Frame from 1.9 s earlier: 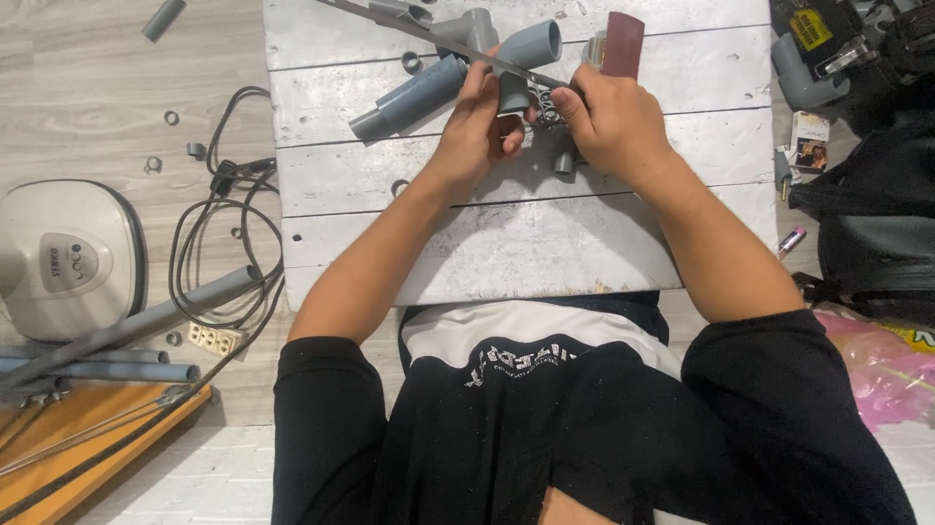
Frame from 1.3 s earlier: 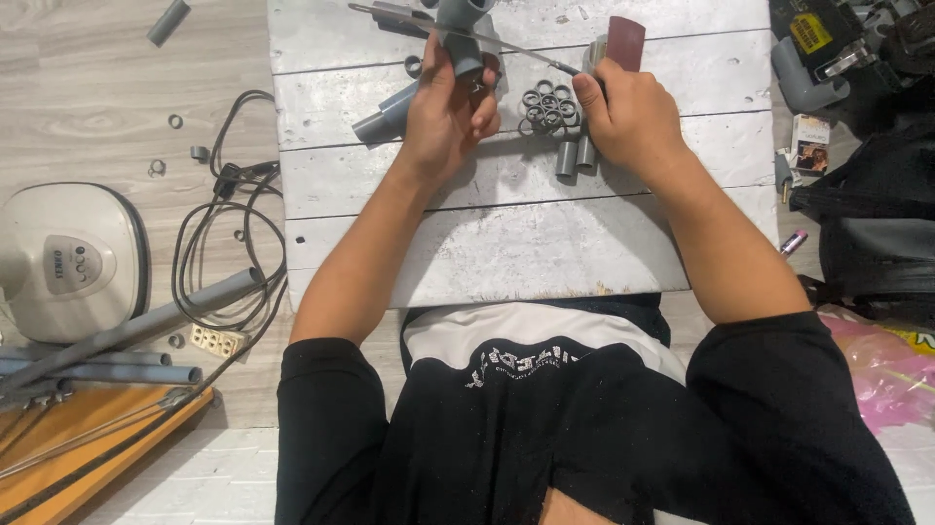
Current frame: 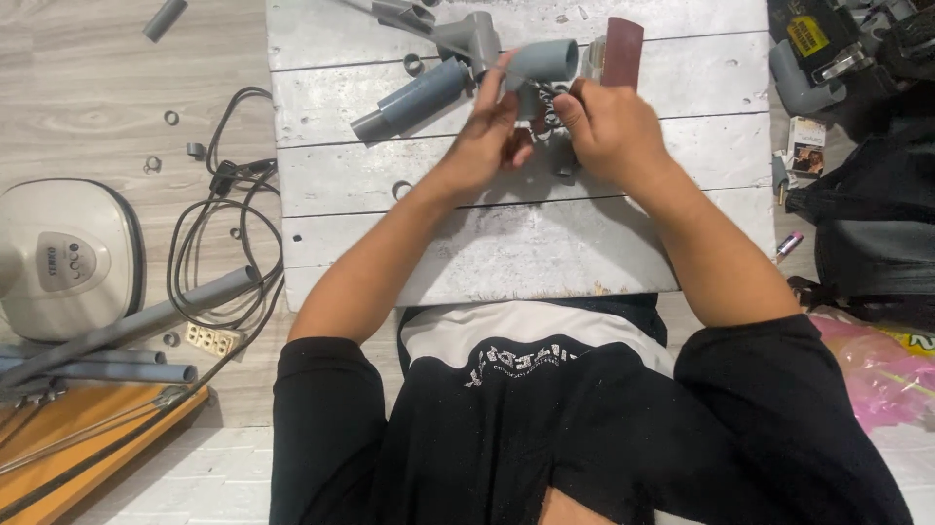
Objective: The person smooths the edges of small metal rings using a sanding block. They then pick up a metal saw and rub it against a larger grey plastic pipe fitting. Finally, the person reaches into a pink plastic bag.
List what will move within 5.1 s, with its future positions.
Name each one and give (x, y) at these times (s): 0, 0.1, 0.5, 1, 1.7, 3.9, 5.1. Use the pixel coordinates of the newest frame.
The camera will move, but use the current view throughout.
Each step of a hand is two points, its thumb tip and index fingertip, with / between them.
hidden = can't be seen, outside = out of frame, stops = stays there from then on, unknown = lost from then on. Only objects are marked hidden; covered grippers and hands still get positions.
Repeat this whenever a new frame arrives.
grey plastic elbow pipe fitting: (532, 67) (525, 52) (532, 62) (533, 57) (523, 47) (497, 52) (477, 34)
metal saw blade with black handle: (475, 57) (506, 58) (517, 72) (524, 68) (522, 58) (490, 81) (476, 67)
left hand: (512, 106)/(513, 44) (492, 77)/(496, 33) (514, 92)/(512, 38) (511, 87)/(522, 42) (493, 76)/(503, 42) (467, 89)/(498, 74) (445, 71)/(476, 67)
right hand: (559, 96)/(578, 111) (568, 87)/(586, 107) (558, 92)/(575, 106) (561, 91)/(578, 110) (563, 88)/(584, 116) (924, 414)/(906, 414) unknown

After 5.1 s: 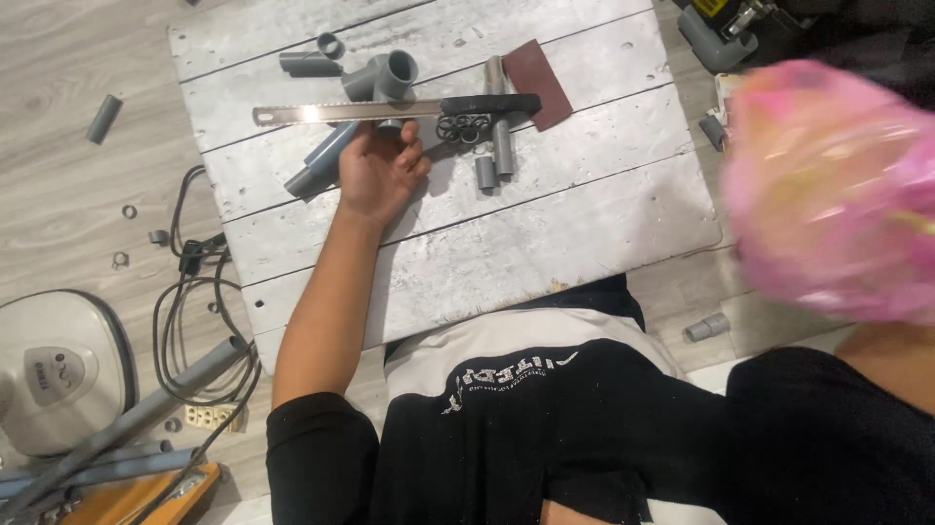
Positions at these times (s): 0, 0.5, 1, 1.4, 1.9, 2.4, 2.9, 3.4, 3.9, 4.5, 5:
grey plastic elbow pipe fitting: (392, 80) (399, 76) (406, 83) (409, 85) (411, 86) stops
metal saw blade with black handle: (397, 109) (408, 105) (415, 111) (419, 112) (420, 113) stops
pink plastic bag holding a drink cup: hidden (518, 392) (488, 396) (496, 402) (471, 394) (464, 392) (480, 383) stops
left hand: (370, 118)/(397, 109) (376, 116)/(401, 107) (379, 115)/(406, 105) (384, 118)/(411, 107) (384, 120)/(413, 110) stops

